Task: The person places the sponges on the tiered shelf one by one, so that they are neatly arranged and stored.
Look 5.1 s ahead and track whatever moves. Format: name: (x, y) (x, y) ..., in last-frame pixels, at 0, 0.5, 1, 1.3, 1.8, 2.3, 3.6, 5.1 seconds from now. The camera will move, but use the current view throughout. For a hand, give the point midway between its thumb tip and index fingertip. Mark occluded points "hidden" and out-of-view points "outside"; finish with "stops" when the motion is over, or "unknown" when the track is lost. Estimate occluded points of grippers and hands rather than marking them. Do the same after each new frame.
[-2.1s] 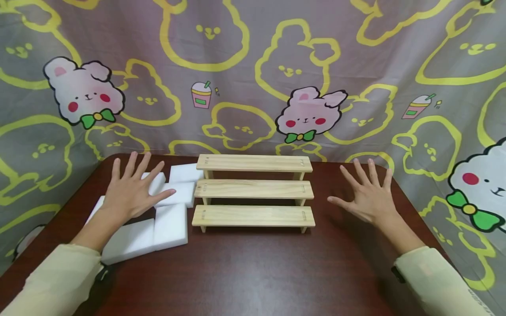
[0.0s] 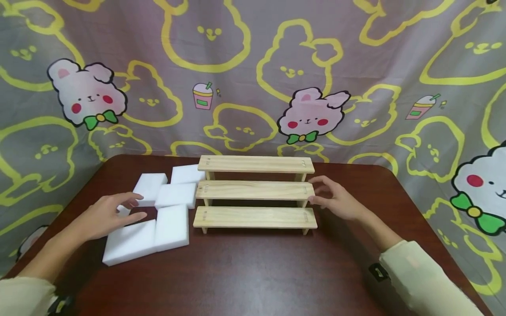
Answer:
white rectangular sponge: (130, 241) (131, 241) (133, 239) (134, 236) (133, 233) (129, 223) (158, 201) (187, 184)
left hand: (144, 210) (140, 230) (142, 233) (145, 231) (145, 232) (137, 222) (167, 201) (190, 185)

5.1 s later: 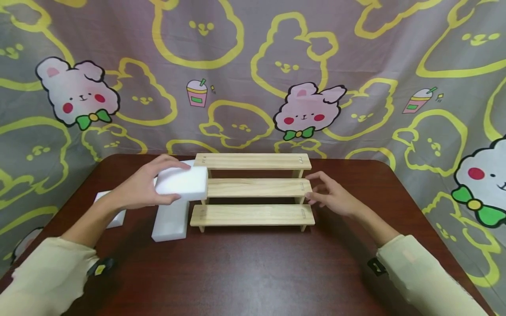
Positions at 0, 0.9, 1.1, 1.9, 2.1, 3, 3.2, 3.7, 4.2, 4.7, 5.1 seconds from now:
white rectangular sponge: (181, 183) (210, 176) (212, 176) (221, 170) (223, 170) (251, 161) (257, 160) (271, 152) (279, 153) stops
left hand: (185, 184) (207, 175) (209, 175) (210, 168) (211, 167) (239, 161) (244, 159) (258, 154) (267, 154) stops

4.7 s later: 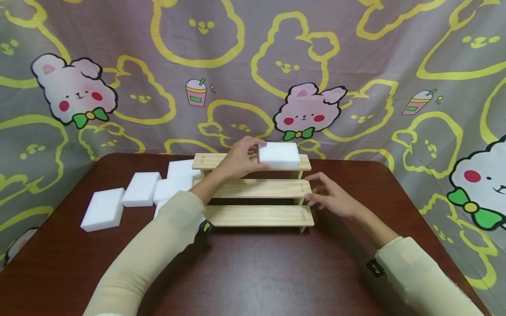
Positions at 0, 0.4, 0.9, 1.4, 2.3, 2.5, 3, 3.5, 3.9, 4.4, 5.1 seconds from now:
left hand: (268, 156) (268, 156) (268, 156) (267, 155) (228, 162) (218, 163) (200, 166) (170, 173) (131, 177) (104, 199) (100, 205)

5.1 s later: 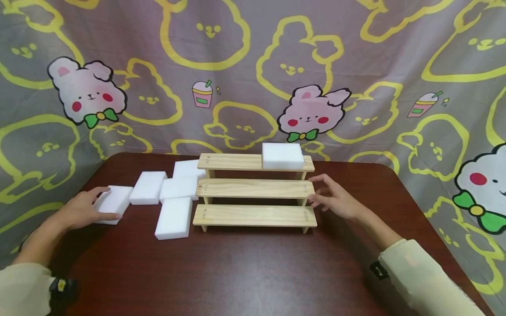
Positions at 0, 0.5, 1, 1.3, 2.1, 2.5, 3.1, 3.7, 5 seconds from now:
white rectangular sponge: (113, 205) (113, 200) (112, 190) (119, 187) (139, 181) (147, 181) (151, 172) (159, 164) (179, 152)
left hand: (109, 203) (103, 200) (100, 191) (110, 190) (132, 186) (139, 186) (143, 179) (149, 172) (171, 158)

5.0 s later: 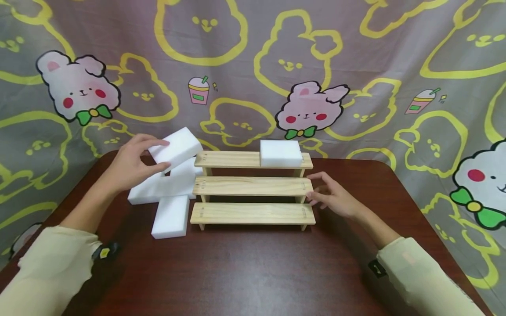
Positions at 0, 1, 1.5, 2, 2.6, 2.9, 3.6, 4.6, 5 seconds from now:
white rectangular sponge: (176, 149) (200, 147) (213, 149) (220, 149) (226, 149) (230, 151) (233, 153) stops
left hand: (167, 156) (191, 154) (205, 153) (211, 153) (217, 150) (220, 150) (223, 154) stops

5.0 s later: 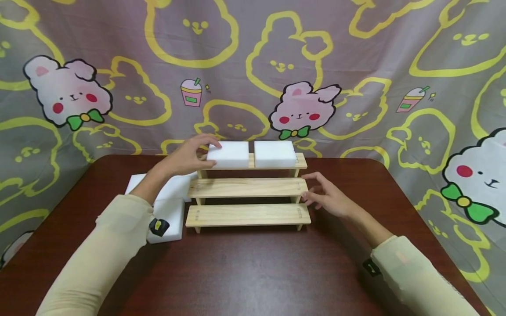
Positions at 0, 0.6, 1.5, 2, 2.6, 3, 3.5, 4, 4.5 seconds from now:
left hand: (217, 156) (217, 156) (208, 156) (191, 161) (160, 174) (141, 184) (137, 190) (134, 190) (129, 193)

